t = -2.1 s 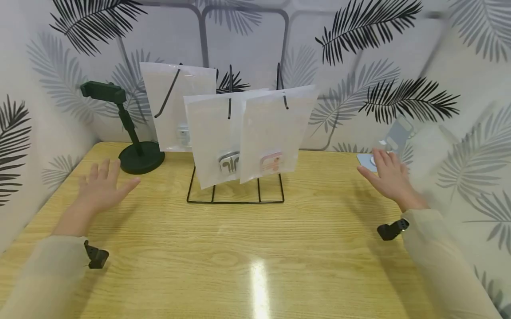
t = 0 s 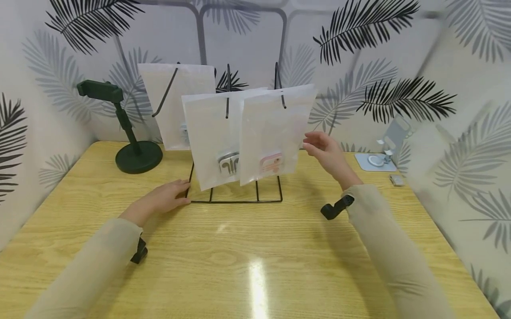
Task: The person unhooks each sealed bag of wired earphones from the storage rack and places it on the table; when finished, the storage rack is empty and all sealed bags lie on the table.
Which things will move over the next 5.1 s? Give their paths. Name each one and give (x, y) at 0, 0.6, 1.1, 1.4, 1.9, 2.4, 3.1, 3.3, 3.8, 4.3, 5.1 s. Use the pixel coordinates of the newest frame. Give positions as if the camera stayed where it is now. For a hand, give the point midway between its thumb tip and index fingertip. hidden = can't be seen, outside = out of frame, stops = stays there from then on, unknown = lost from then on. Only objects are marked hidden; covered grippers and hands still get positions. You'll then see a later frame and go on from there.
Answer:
sealed bag of pink earphones: (274, 134) (272, 136) (272, 137) (275, 138) (279, 143) (284, 146) (320, 155) (332, 159) (352, 165) (340, 165) (330, 178)
right hand: (302, 141) (295, 146) (295, 147) (298, 149) (303, 153) (309, 157) (340, 166) (351, 169) (366, 172) (356, 166) (345, 175)

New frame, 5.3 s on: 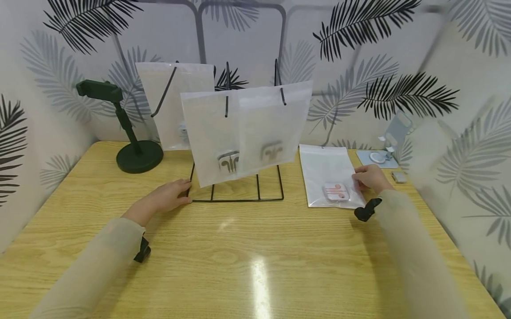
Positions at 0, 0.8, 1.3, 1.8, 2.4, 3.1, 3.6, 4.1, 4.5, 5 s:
frosted sealed bag of black earphones: (271, 128) (271, 128) (271, 128) (271, 128) (271, 128) (272, 129) (273, 130) (277, 133) (278, 135) (281, 142)
right hand: (347, 174) (351, 171) (348, 150) (325, 136) (303, 127) (297, 129) (299, 131) (305, 134) (308, 136) (312, 143)

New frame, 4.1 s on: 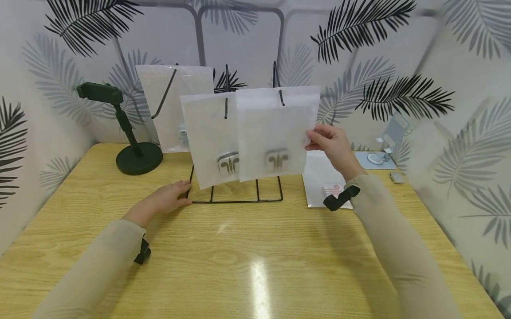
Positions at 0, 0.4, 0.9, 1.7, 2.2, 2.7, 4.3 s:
frosted sealed bag of black earphones: (275, 134) (277, 136) (280, 142) (306, 153) (346, 169) (381, 196) hidden
right hand: (303, 135) (307, 137) (310, 144) (337, 155) (375, 172) (408, 195) unknown

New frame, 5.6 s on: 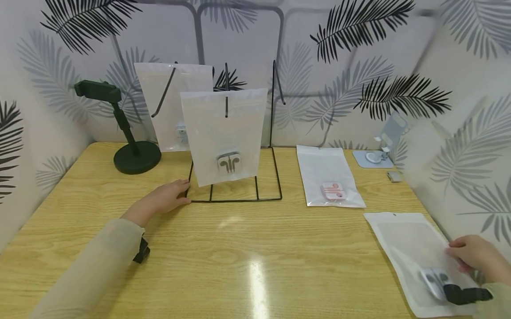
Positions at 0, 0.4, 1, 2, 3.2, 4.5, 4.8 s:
glossy sealed bag of black earphones: (226, 136) (226, 136) (226, 136) (226, 136) (224, 136) (230, 144) (232, 147)

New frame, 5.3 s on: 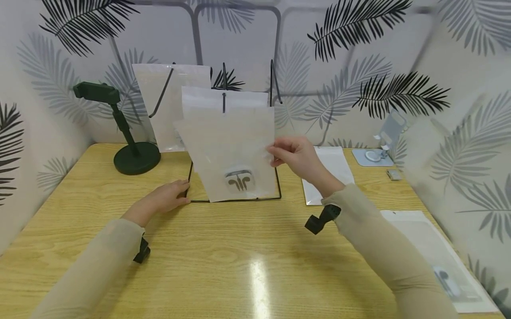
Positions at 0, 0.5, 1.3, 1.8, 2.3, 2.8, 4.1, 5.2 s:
glossy sealed bag of black earphones: (233, 155) (241, 166) (283, 190) (308, 206) (328, 224) (338, 254) (344, 264) (341, 265)
right hand: (268, 151) (279, 161) (313, 185) (333, 200) (354, 212) (358, 229) (362, 243) (342, 171)

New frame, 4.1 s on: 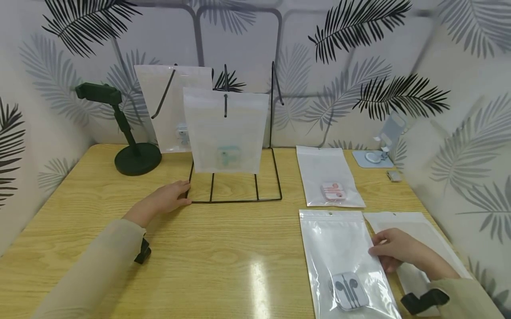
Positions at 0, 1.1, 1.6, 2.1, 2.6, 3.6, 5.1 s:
sealed bag of teal earphones: (227, 131) (227, 131) (227, 131) (227, 131) (227, 131) (230, 133) (229, 155)
right hand: (362, 244) (342, 172) (297, 142) (267, 132) (261, 128) (261, 135) (265, 155)

